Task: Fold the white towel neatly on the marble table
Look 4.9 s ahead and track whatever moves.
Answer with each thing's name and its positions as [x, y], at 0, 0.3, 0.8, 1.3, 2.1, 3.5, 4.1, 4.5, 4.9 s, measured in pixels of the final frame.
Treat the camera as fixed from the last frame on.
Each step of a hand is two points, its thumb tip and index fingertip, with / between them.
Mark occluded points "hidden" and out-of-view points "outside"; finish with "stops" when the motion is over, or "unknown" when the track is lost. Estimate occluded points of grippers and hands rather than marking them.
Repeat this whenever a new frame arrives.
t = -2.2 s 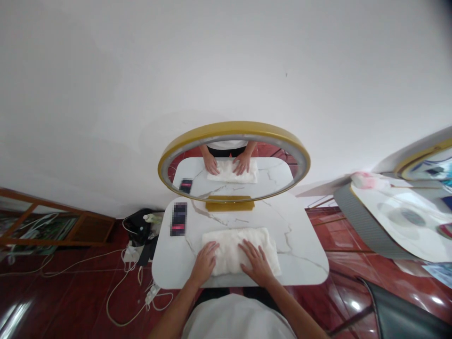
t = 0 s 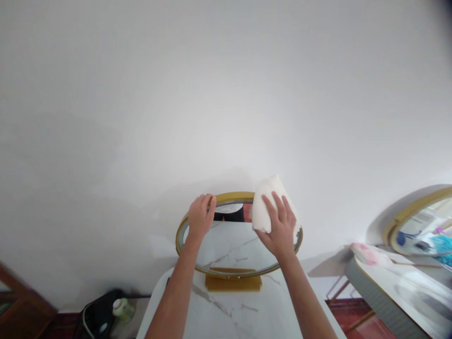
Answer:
white towel: [273, 202] [251, 204] [254, 203] [262, 219] [242, 234] [205, 247] [211, 244] [218, 264] [209, 265]
left hand: [214, 199]/[215, 202] [214, 200]/[215, 203] [214, 199]/[214, 201] [215, 199]/[216, 202] [214, 201]/[216, 202] [178, 232]/[182, 229] [178, 239]/[180, 231] [179, 246]/[181, 235] [181, 254]/[178, 242]
right hand: [254, 224]/[263, 198] [231, 226]/[232, 196] [234, 229]/[238, 201] [240, 241]/[244, 216] [227, 261]/[220, 236] [197, 270]/[182, 253] [200, 264]/[188, 247] [215, 285]/[198, 267] [207, 290]/[189, 270]

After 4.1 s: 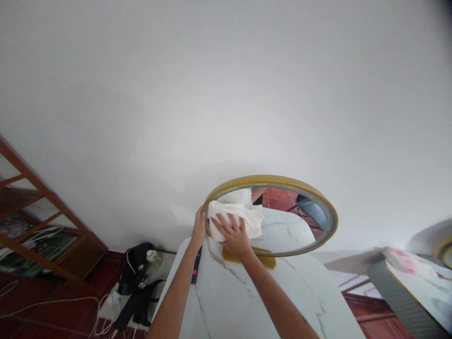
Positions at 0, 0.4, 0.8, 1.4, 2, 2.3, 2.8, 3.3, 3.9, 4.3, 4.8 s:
white towel: [235, 221] [239, 240] [230, 239] [248, 259] [280, 289] [270, 282] [241, 269] [263, 275] [289, 278] [283, 285] [268, 304]
left hand: [205, 212]/[205, 205] [205, 218]/[206, 209] [205, 225]/[202, 214] [205, 237]/[203, 222] [223, 269]/[226, 255] [228, 285]/[234, 265] [222, 286]/[226, 278] [224, 282]/[227, 266] [224, 282]/[227, 265] [224, 282]/[228, 264] [226, 278]/[228, 265]
right hand: [223, 237]/[213, 220] [235, 256]/[220, 239] [227, 259]/[212, 240] [242, 274]/[230, 258] [267, 302]/[261, 272] [257, 288]/[254, 264] [227, 275]/[226, 255] [254, 284]/[249, 262] [277, 270]/[277, 256] [271, 300]/[264, 274] [254, 332]/[248, 296]

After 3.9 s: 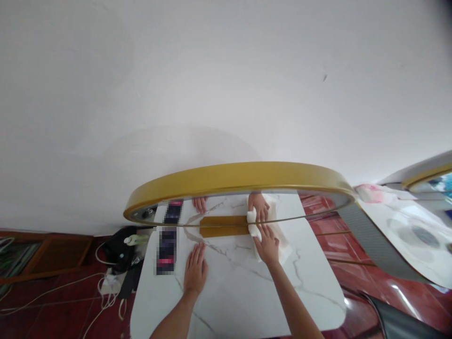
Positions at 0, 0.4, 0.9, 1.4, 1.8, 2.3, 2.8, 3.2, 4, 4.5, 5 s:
white towel: [268, 243] [262, 252] [247, 274] [282, 265] [403, 244] [366, 208] [343, 209] [329, 220] [281, 244] [275, 237] [273, 238]
left hand: [203, 262]/[204, 246] [203, 262]/[204, 246] [203, 260]/[205, 246] [236, 261]/[243, 261] [344, 231]/[372, 190] [332, 220]/[347, 184] [323, 214]/[333, 181] [335, 222]/[338, 183] [238, 233]/[238, 227] [235, 231]/[236, 227] [229, 232]/[230, 227]
right hand: [257, 237]/[257, 223] [251, 268]/[244, 246] [234, 304]/[227, 273] [296, 261]/[284, 252] [376, 286]/[392, 239] [322, 240]/[348, 203] [319, 236]/[337, 205] [316, 238]/[334, 217] [285, 242]/[287, 228] [271, 244]/[272, 224] [273, 243]/[275, 225]

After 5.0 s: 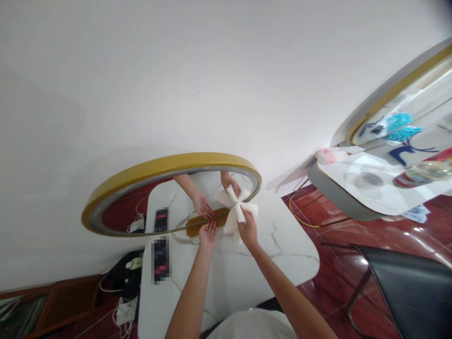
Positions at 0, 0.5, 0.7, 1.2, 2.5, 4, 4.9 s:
white towel: [241, 218] [232, 223] [229, 224] [207, 239] [223, 272] [225, 284] [229, 280]
left hand: [210, 225]/[209, 220] [198, 229]/[197, 225] [196, 230]/[195, 226] [195, 235]/[196, 229] [207, 266]/[210, 259] [195, 303]/[201, 295] [218, 315]/[214, 285]
right hand: [241, 222]/[240, 207] [228, 224]/[230, 212] [222, 225]/[228, 213] [206, 230]/[211, 221] [238, 279]/[233, 253] [258, 267]/[251, 265] [242, 293]/[232, 272]

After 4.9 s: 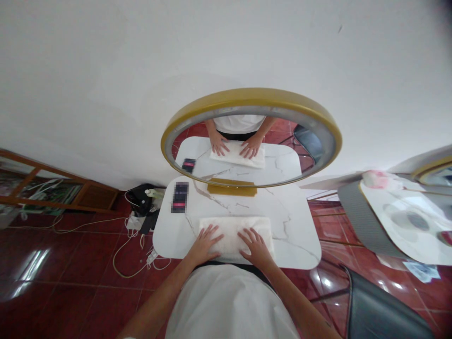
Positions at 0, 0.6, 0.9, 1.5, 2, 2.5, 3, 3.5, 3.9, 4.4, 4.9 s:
white towel: [235, 237] [234, 214] [235, 233] [234, 222] [234, 228] [234, 228] [233, 225] [231, 231] [228, 224] [223, 218] [283, 159]
left hand: [219, 256]/[223, 235] [219, 219]/[223, 210] [218, 238]/[223, 228] [216, 226]/[222, 218] [216, 234]/[222, 224] [216, 233]/[222, 224] [216, 229]/[223, 220] [215, 232]/[216, 218] [219, 218]/[220, 212] [201, 205]/[201, 200] [163, 125]/[170, 107]
right hand: [243, 251]/[239, 233] [246, 216]/[240, 209] [247, 242]/[242, 229] [246, 229]/[239, 216] [247, 237]/[240, 222] [246, 236]/[240, 222] [243, 234]/[239, 218] [235, 235]/[240, 222] [215, 239]/[226, 217] [225, 225]/[231, 210] [261, 183]/[275, 161]

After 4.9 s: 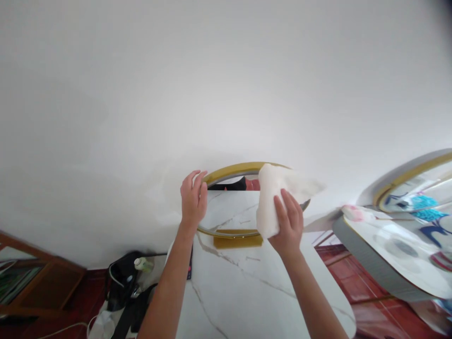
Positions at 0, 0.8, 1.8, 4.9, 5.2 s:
white towel: [279, 196] [235, 206] [244, 194] [226, 222] [248, 235]
right hand: [270, 215]/[276, 197] [231, 220]/[225, 202] [250, 207]/[244, 189] [230, 229]/[231, 213] [256, 232]/[253, 227]

